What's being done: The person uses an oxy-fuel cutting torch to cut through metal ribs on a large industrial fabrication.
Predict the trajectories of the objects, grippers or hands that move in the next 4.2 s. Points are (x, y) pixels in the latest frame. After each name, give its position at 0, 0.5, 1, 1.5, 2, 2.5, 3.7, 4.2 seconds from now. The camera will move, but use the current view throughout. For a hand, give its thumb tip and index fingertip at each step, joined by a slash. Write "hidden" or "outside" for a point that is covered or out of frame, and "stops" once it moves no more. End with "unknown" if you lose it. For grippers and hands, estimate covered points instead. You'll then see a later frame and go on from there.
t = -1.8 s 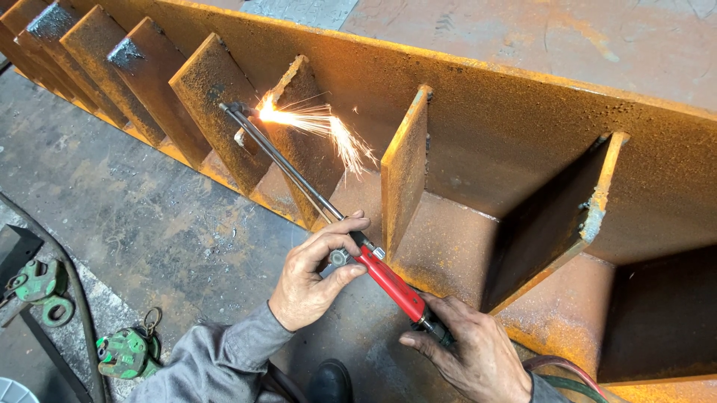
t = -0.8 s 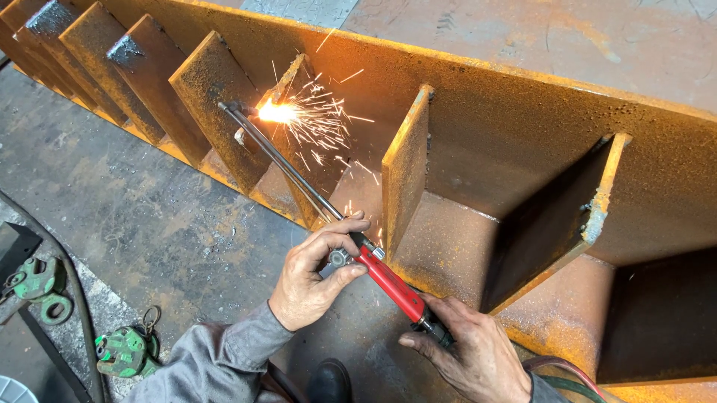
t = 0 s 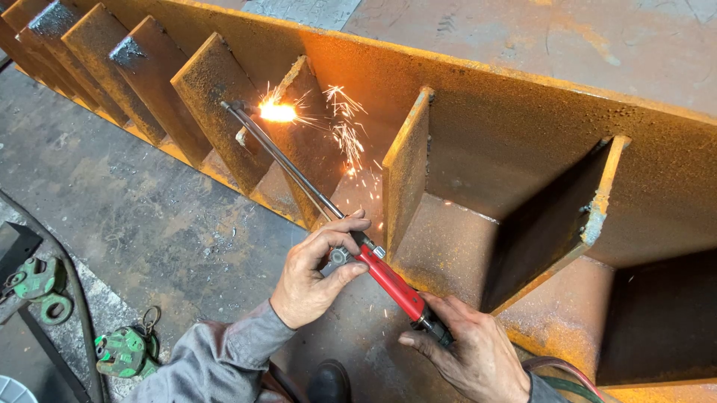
left hand: (365, 270)/(354, 253) (365, 270)/(353, 254) (364, 270)/(351, 253) (362, 268)/(349, 252) (363, 268)/(350, 252) (363, 264)/(351, 249) (358, 258)/(360, 230) (358, 258)/(361, 236)

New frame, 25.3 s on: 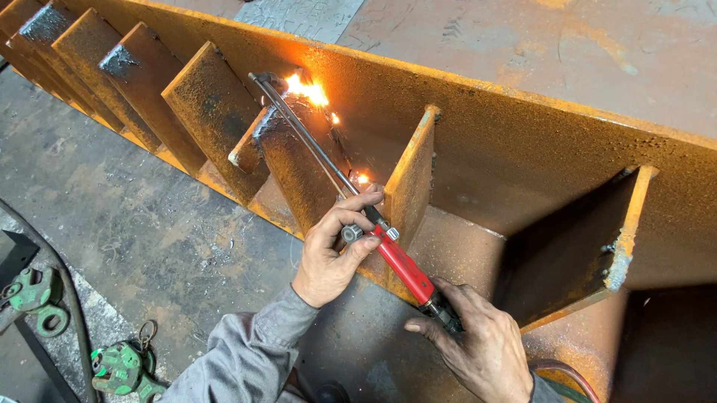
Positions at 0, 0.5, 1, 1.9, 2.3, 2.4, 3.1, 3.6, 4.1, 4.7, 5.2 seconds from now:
left hand: (377, 241)/(369, 230) (378, 242)/(374, 228) (374, 237)/(379, 207) (379, 238)/(373, 227) stops

